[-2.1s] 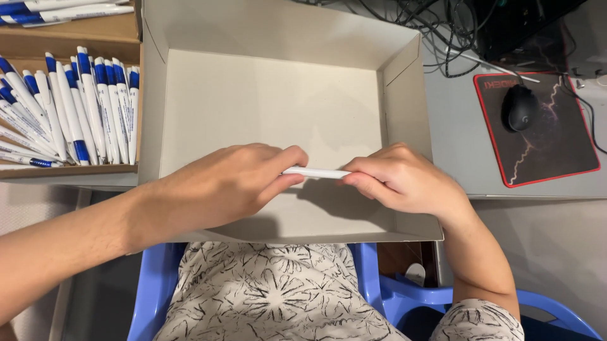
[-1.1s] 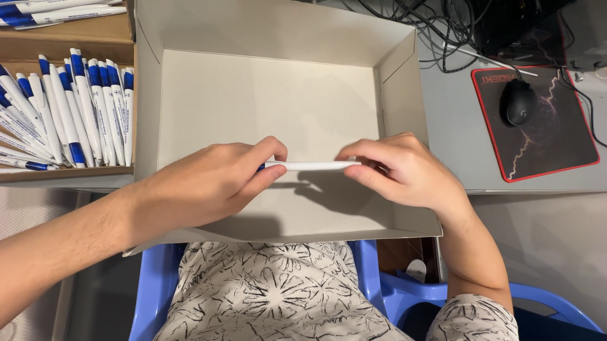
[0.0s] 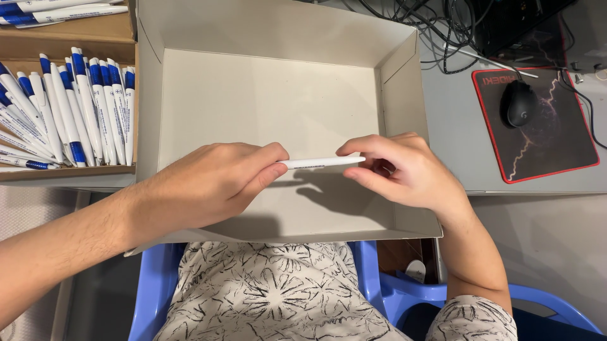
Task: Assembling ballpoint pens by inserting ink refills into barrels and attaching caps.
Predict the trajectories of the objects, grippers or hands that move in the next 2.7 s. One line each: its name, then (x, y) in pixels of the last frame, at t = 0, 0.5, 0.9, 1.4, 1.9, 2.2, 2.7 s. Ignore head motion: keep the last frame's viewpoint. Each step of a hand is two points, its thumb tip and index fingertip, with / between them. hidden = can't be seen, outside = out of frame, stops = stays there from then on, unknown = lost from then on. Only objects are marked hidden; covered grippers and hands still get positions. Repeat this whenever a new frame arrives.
left hand: (280, 168)/(266, 185) (286, 181)/(286, 161) (279, 165)/(284, 169) (284, 175)/(288, 163) (290, 186)/(289, 168) (283, 176)/(292, 178) (285, 177)/(288, 180)
right hand: (348, 172)/(344, 157) (358, 161)/(354, 173) (347, 172)/(349, 163) (358, 160)/(354, 171) (351, 168)/(351, 175) (343, 188)/(346, 172) (344, 184)/(346, 180)

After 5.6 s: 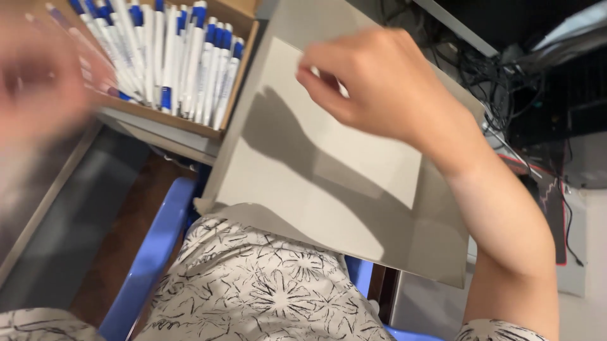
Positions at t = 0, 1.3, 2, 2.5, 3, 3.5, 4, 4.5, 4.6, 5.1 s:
white pen barrel: hidden hidden (481, 141) (431, 135) (395, 155) (395, 172) (389, 171) (389, 175) (392, 174) (388, 176)
blue pen cap with white clip: hidden hidden (422, 135) (382, 134) (361, 141) (357, 156) (352, 158) (351, 153) (352, 153) (351, 161)
left hand: (99, 88)/(72, 106) (259, 230)/(275, 212) (384, 131)/(375, 126) (370, 138)/(370, 136) (353, 146)/(357, 143) (351, 166)/(369, 158) (347, 163)/(363, 157) (347, 154)/(358, 153) (347, 155)/(359, 155) (345, 168)/(356, 160)

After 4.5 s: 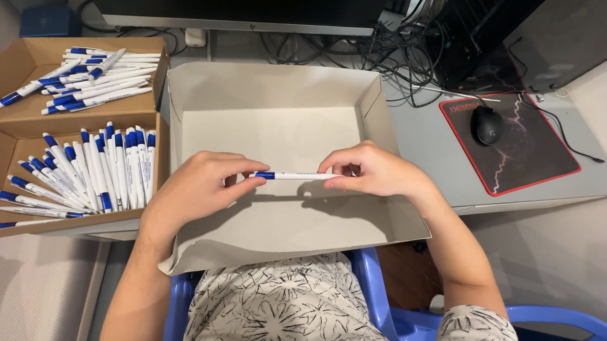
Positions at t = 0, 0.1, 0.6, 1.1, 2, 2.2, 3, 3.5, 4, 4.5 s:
left hand: (257, 178)/(269, 172) (257, 179)/(269, 174) (262, 190)/(271, 179) (260, 184)/(271, 179) (262, 189)/(274, 185) (260, 187)/(272, 181) stops
right hand: (326, 181)/(318, 178) (327, 179)/(319, 177) (328, 174)/(323, 184) (328, 181)/(333, 193) (329, 183)/(341, 195) (332, 180)/(341, 195) (333, 181)/(339, 190) (332, 176)/(335, 190) (332, 177)/(330, 185) (332, 181)/(328, 185)

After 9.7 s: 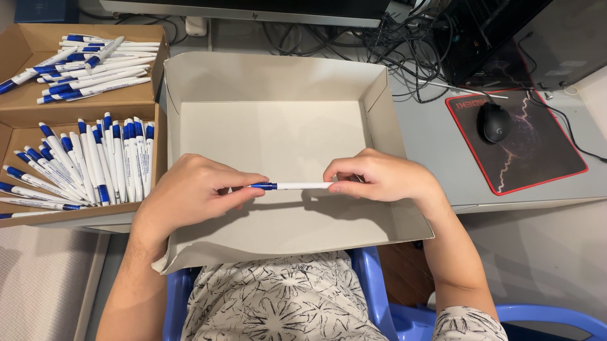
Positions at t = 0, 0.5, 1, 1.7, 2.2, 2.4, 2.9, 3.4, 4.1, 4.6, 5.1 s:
white pen barrel: (310, 186) (312, 183) (312, 183) (312, 175) (311, 177) (317, 176) (323, 182) (320, 187) stops
blue pen cap with white clip: (266, 187) (266, 184) (268, 183) (257, 172) (243, 132) (227, 94) (307, 98) (317, 119) (317, 120) (316, 112) (317, 115)
left hand: (254, 187)/(269, 180) (259, 199)/(268, 182) (249, 183)/(256, 190) (245, 178)/(254, 169) (222, 146)/(231, 131) (206, 102)/(211, 94) (293, 96)/(290, 97) (295, 100)/(299, 113) (304, 117)/(315, 121) (307, 119)/(313, 112) (310, 119)/(313, 118)
right hand: (333, 185)/(328, 189) (333, 185)/(330, 187) (334, 184)/(331, 186) (336, 179)/(329, 184) (336, 183)/(335, 182) (342, 180)/(339, 180) (346, 185)/(344, 185) (342, 187)/(342, 189) stops

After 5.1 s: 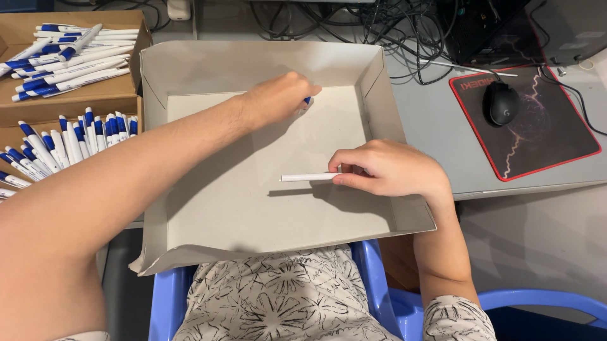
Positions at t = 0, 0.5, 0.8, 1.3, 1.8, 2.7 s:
blue pen cap with white clip: (307, 100) (308, 101) (307, 98) (273, 78) (244, 90) (195, 111)
left hand: (302, 105)/(306, 103) (303, 105)/(310, 103) (303, 104)/(313, 95) (266, 85)/(277, 80) (206, 101)/(203, 103) (278, 152)/(291, 149)

